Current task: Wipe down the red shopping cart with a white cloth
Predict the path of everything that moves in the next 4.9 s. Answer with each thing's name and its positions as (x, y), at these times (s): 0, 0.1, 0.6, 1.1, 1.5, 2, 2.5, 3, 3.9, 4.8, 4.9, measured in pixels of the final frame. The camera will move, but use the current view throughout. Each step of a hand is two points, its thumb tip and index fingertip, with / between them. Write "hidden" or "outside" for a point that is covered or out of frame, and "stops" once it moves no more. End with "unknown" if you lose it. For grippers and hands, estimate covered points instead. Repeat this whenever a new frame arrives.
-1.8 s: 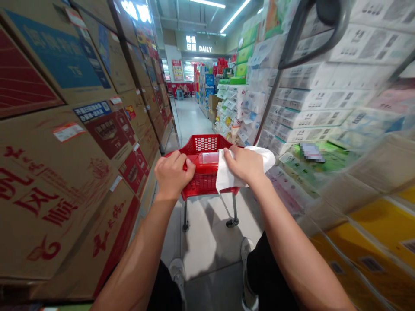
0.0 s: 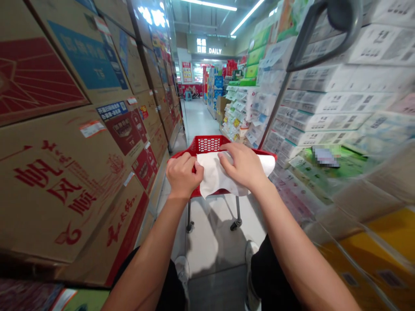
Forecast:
white cloth: (228, 175) (228, 174) (235, 170) (236, 171) (241, 172) (233, 170) (242, 169) (239, 172) (238, 168) (235, 164) (234, 167)
left hand: (196, 163)/(196, 168) (195, 164)/(197, 164) (195, 165)/(199, 163) (191, 166)/(196, 165) (192, 168)/(198, 167) (176, 165)/(182, 164) (192, 165)/(198, 167) (182, 166)/(187, 165) (194, 163)/(198, 163) stops
right hand: (220, 154)/(219, 150) (223, 158)/(226, 154) (224, 156)/(230, 157) (229, 151)/(234, 158) (213, 157)/(219, 159) (233, 154)/(237, 161) (216, 151)/(221, 157) (217, 156)/(220, 157) (225, 159)/(228, 152) (226, 152)/(230, 159) (225, 153)/(229, 158)

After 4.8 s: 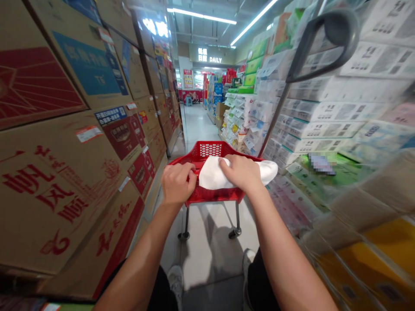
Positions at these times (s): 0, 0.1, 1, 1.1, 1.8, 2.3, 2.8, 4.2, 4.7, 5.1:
red shopping cart: (210, 175) (210, 177) (206, 175) (206, 175) (206, 172) stops
white cloth: (230, 173) (229, 175) (221, 170) (221, 169) (224, 171) (225, 174) (229, 169) (231, 175) (231, 173) (227, 175)
left hand: (190, 173)/(193, 173) (190, 172)/(193, 172) (179, 168)/(180, 168) (178, 167)/(180, 168) (175, 167)/(178, 170) (175, 169)/(177, 172) stops
right hand: (221, 160)/(225, 167) (219, 161)/(224, 167) (215, 160)/(220, 161) (217, 165)/(221, 159) (223, 164)/(227, 162) (218, 157)/(226, 166) (224, 168)/(225, 157) (220, 167)/(221, 162) (213, 155)/(219, 165) (217, 171)/(222, 159)

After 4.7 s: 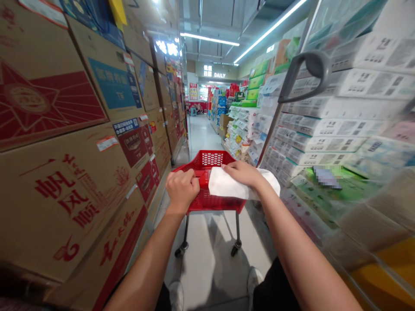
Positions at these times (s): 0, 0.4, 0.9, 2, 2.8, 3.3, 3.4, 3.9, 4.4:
white cloth: (239, 184) (235, 186) (236, 186) hidden (242, 183) (244, 183) (248, 184) (241, 186) (245, 183)
left hand: (190, 179)/(191, 183) (187, 177)/(189, 183) (188, 178)/(189, 183) (183, 180)/(189, 174) (197, 179)/(194, 184) (197, 180)/(193, 185) (198, 181)/(194, 187) (203, 184)/(201, 191) (194, 180)/(194, 187)
right hand: (222, 167)/(226, 176) (226, 182)/(230, 171) (227, 167)/(236, 176) unknown

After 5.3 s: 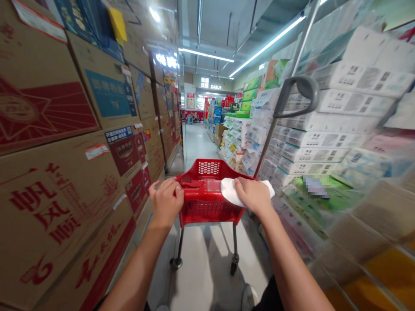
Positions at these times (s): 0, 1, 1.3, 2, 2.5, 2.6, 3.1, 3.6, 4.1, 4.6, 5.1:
red shopping cart: (207, 193) (209, 191) (212, 191) (213, 194) (212, 200) (212, 200) (212, 204) (214, 204) (211, 201) stops
white cloth: (241, 191) (246, 186) (254, 184) (247, 188) (254, 192) (254, 192) (269, 194) (249, 197) (220, 209) (222, 206) (225, 206)
left hand: (179, 187)/(182, 191) (207, 199)/(206, 184) (231, 222)/(233, 196) (216, 210)/(210, 194) (222, 215)/(217, 191) (208, 206)/(202, 188) (209, 209)/(198, 204) (204, 218)/(194, 211) (196, 221)/(187, 220) (195, 222)/(195, 200) (200, 216)/(203, 217)
right hand: (237, 181)/(239, 189) (249, 176)/(245, 180) (229, 177)/(225, 183) (233, 183)/(229, 185) (233, 198)/(240, 204) (235, 199)/(244, 205) (247, 179)/(245, 184) (228, 197)/(231, 193) (211, 210)/(214, 211) (228, 205)/(221, 205) (220, 202)/(223, 202)

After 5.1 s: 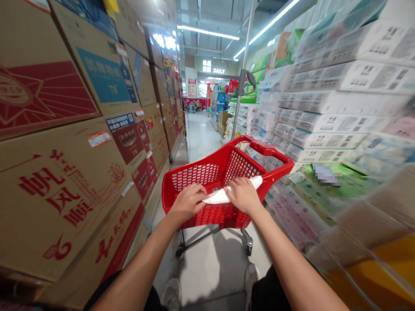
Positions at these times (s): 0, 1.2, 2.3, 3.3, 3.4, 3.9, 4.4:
white cloth: (231, 192) (220, 201) (257, 184) (233, 194) (223, 198) (245, 187) (239, 189)
left hand: (206, 202)/(208, 202) (195, 211)/(189, 210) (191, 208)/(185, 207) (196, 209)/(190, 206) (196, 209)/(192, 206) stops
right hand: (226, 188)/(229, 188) (203, 202)/(209, 200) (242, 176)/(244, 181) (214, 200)/(217, 191) (204, 209)/(206, 193) (225, 188)/(229, 186) (224, 188)/(228, 186)

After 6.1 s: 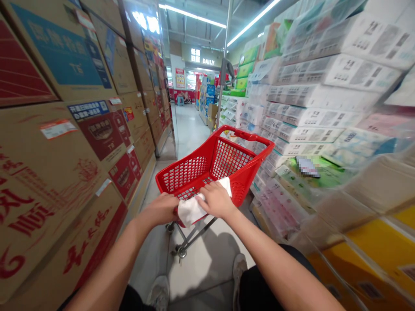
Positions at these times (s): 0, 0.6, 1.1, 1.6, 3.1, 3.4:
white cloth: (201, 203) (194, 209) (218, 209) (239, 197) (233, 227) (228, 221)
left hand: (179, 216)/(179, 213) (181, 209)/(177, 212) (190, 211)/(184, 204) (203, 212)/(198, 206) (196, 209)/(198, 191) (196, 205)/(197, 189)
right hand: (197, 198)/(203, 196) (183, 217)/(191, 210) (199, 209)/(214, 209) (204, 208)/(210, 199) (222, 236)/(232, 229) (211, 229)/(219, 224)

